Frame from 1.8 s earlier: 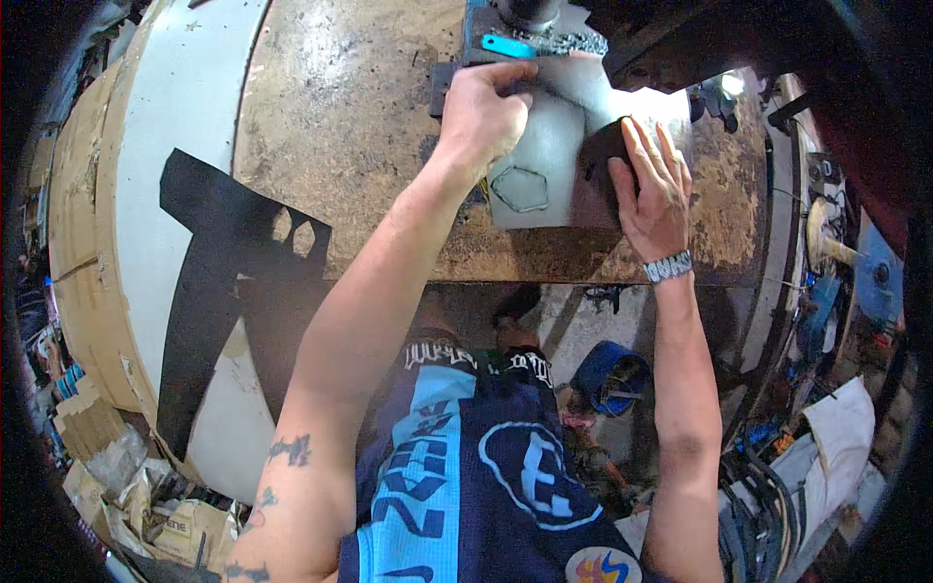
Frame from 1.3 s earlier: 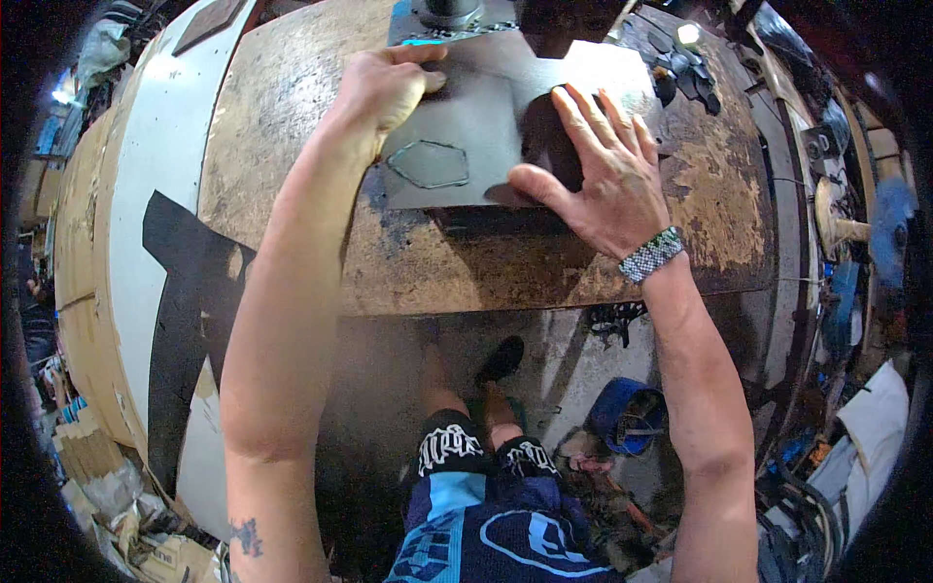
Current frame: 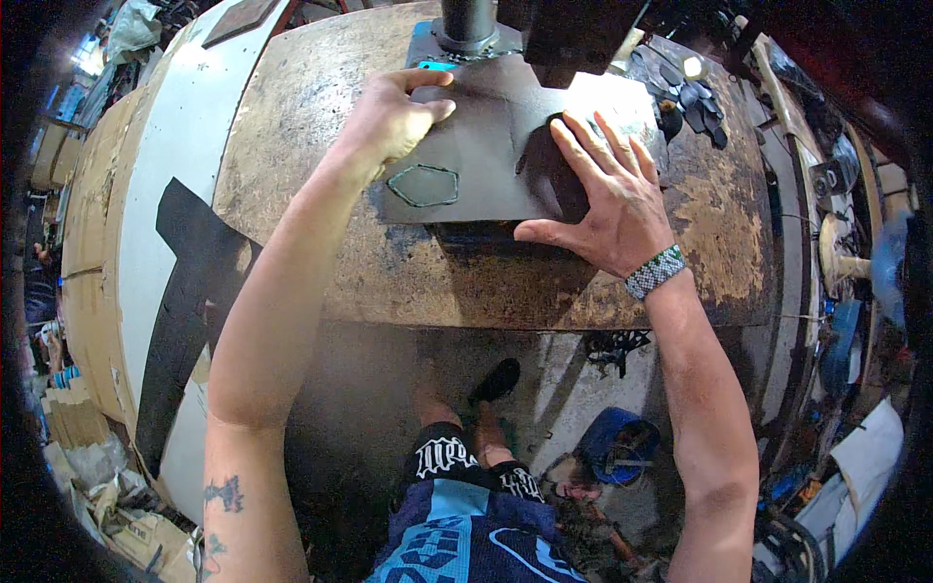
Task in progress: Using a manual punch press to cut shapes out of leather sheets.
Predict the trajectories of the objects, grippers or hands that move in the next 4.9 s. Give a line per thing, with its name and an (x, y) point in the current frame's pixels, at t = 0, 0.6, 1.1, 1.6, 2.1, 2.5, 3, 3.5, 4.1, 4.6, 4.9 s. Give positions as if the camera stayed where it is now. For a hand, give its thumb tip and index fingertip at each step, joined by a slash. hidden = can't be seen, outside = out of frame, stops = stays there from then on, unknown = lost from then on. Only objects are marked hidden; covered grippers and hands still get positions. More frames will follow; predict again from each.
grey-brown backing sheet with pentagon mark: (510, 146) (522, 155) (537, 155) (536, 157) (525, 160) (541, 156) (496, 208) stops
black leather sheet with pentagon cutouts: (233, 277) (233, 277) (233, 277) (233, 277) (233, 277) (233, 277) (233, 277) (241, 312) (269, 262) (474, 173) (498, 159)
left hand: (450, 106)/(447, 83) (525, 154)/(515, 103) (537, 144)/(519, 83) (537, 173)/(524, 105) (540, 155)/(523, 79) (569, 197)/(540, 99) (313, 290)/(307, 285) (250, 288)/(253, 302) (253, 274)/(277, 252) (268, 196)/(244, 193) (423, 139)/(386, 124)
right hand: (521, 236)/(565, 125) (526, 236)/(560, 128) (584, 126)/(586, 94) (576, 142)/(577, 100) (565, 112)/(567, 89) (571, 144)/(574, 109) (670, 327)/(670, 290) (310, 308)/(334, 317) (348, 291)/(348, 259) (612, 174)/(610, 161) (620, 155)/(622, 148)

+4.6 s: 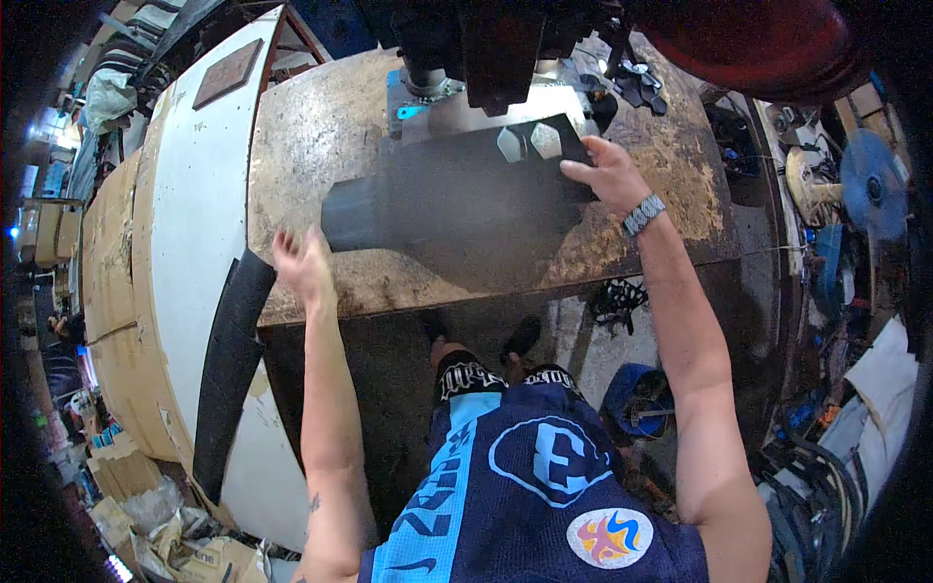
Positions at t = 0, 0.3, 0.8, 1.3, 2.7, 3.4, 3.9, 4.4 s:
black leather sheet with pentagon cutouts: (459, 187) (476, 173) (480, 149) (488, 148) (480, 152) (482, 146) (478, 143) (474, 142)
left hand: (305, 226)/(281, 226) (418, 164)/(386, 155) (407, 116)/(391, 126) (414, 115)/(393, 128) (418, 111)/(394, 124) (420, 109)/(400, 123) stops
right hand: (563, 164)/(562, 152) (567, 147)/(571, 139) (566, 131)/(585, 119) (572, 129)/(592, 119) (577, 130)/(599, 126) (575, 128)/(598, 129) (578, 128)/(603, 129) (672, 100)/(643, 83)

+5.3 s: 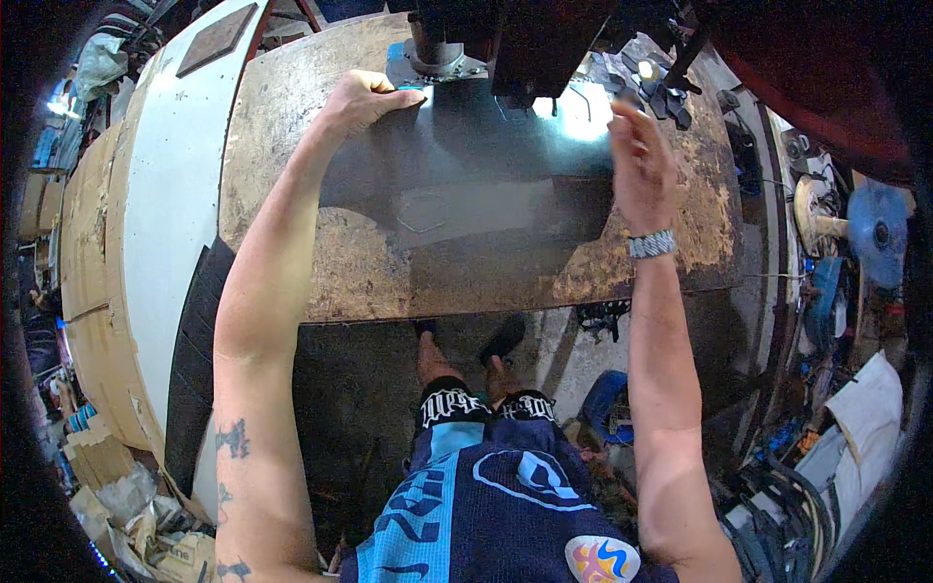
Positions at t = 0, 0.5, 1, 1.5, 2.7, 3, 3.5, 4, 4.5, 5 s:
black leather sheet with pentagon cutouts: (478, 138) (471, 192) (450, 263) (462, 265) (484, 286) (506, 285) (538, 361) (521, 237) (482, 167) (500, 170)
small black leather pentagon: hidden hidden (531, 123) (584, 142) (687, 188) hidden hidden hidden hidden hidden
left hand: (420, 98)/(384, 110) (425, 146)/(403, 148) (416, 227)/(394, 220) (421, 240)/(406, 243) (424, 279)/(413, 281) (455, 285)/(442, 283) (540, 327)/(528, 293) (465, 194)/(445, 172) (419, 129)/(397, 125) (418, 112)/(397, 116)
right hand: (618, 116)/(617, 117) (572, 193)/(584, 164) (508, 131)/(550, 112) (582, 157)/(592, 158) (695, 203)/(694, 192) (690, 131)/(690, 130) (589, 346)/(580, 313) (604, 200)/(599, 211) (576, 125)/(595, 113) (623, 189)/(620, 198)

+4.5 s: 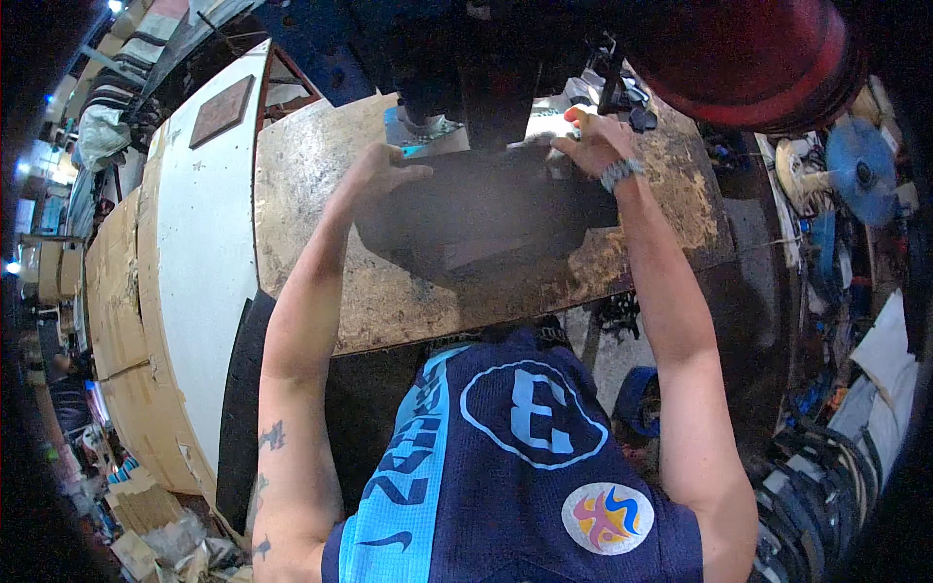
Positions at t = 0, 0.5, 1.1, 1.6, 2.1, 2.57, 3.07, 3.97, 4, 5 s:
black leather sheet with pentagon cutouts: (481, 201) (497, 201) (497, 181) (491, 194) (513, 211) (502, 197) (493, 186) stops
left hand: (424, 177)/(405, 176) (420, 163)/(404, 167) (417, 154)/(397, 160) (433, 171)/(415, 168) (450, 176)/(446, 164) (455, 157)/(431, 158) (450, 153)/(428, 152) (433, 150)/(398, 163) (433, 149)/(397, 162) (433, 155)/(406, 161)
right hand: (554, 151)/(569, 135) (603, 198)/(605, 205) (602, 159)/(607, 162) (609, 162)/(611, 164) (642, 179)/(628, 178) (640, 175)/(627, 177) (633, 169)/(624, 170) (608, 172)/(607, 163) (608, 173)/(607, 164) (651, 134)/(632, 119)

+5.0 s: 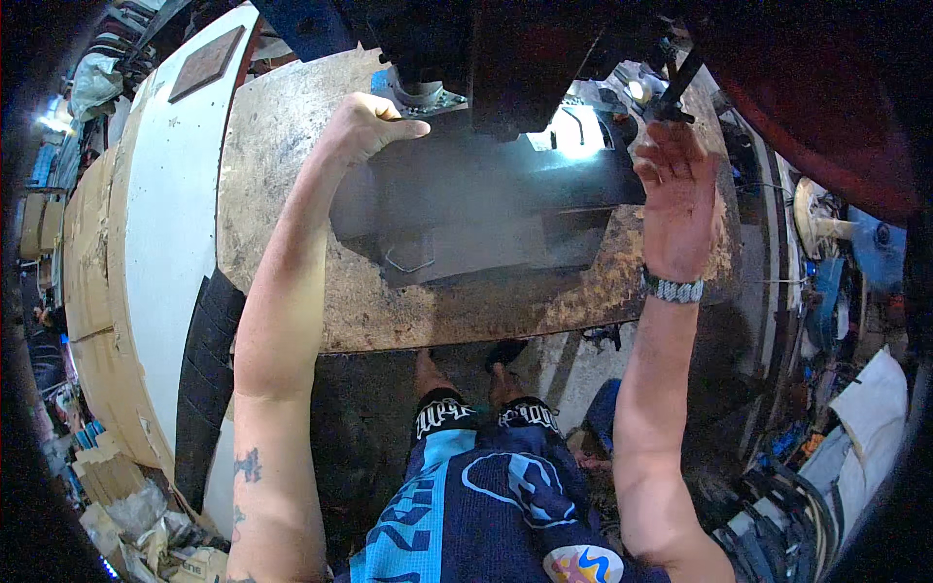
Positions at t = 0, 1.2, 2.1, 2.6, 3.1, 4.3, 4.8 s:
black leather sheet with pentagon cutouts: (496, 178) (477, 196) (445, 362) (456, 337) (473, 347) (480, 208) (498, 217)
small black leather pentagon: hidden hidden (531, 155) (558, 149) hidden hidden hidden
left hand: (424, 133)/(392, 137) (434, 148)/(414, 142) (435, 345)/(454, 329) (419, 337)/(436, 320) (409, 362)/(417, 337) (375, 178)/(354, 175) (405, 165)/(393, 156)
right hand: (702, 156)/(680, 132) (572, 193)/(583, 175) (514, 163)/(551, 139) (539, 153)/(553, 148) (683, 129)/(687, 141) (628, 166)/(647, 164) (604, 239)/(610, 253)

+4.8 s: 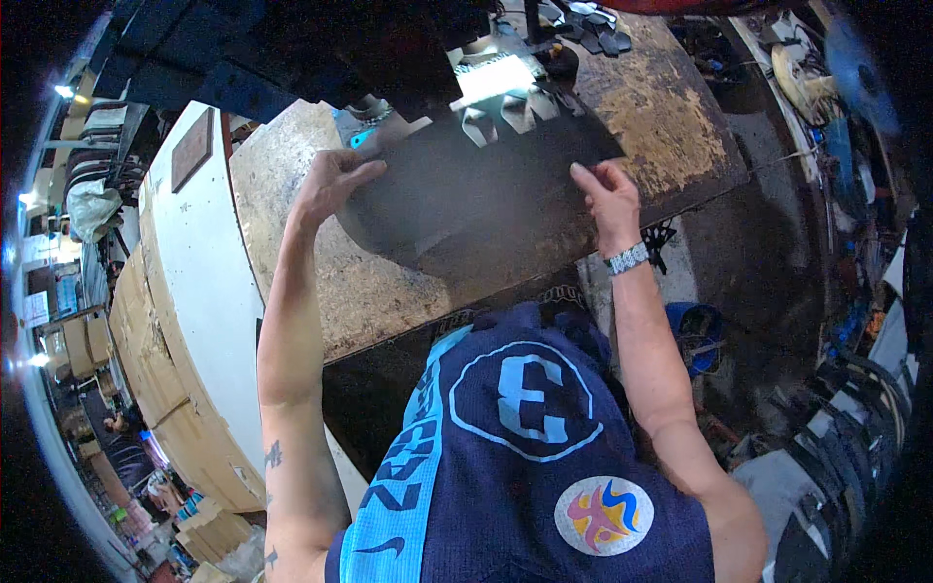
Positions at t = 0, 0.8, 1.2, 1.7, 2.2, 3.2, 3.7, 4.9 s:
black leather sheet with pentagon cutouts: (474, 182) (463, 147) (458, 143) (452, 164) (457, 155) (471, 162) (453, 156) (455, 152)
left hand: (382, 169)/(372, 166) (372, 143)/(360, 158) (376, 142)/(365, 158) (388, 138)/(373, 147) (399, 137)/(385, 142) (405, 142)/(397, 151) (394, 141)/(383, 145) (382, 145)/(368, 153)
right hand: (574, 166)/(587, 177) (550, 128)/(554, 139) (550, 128)/(554, 139) (565, 124)/(568, 131) (588, 126)/(592, 134) (602, 127)/(601, 134) (608, 124)/(599, 137) (596, 60)/(570, 44)

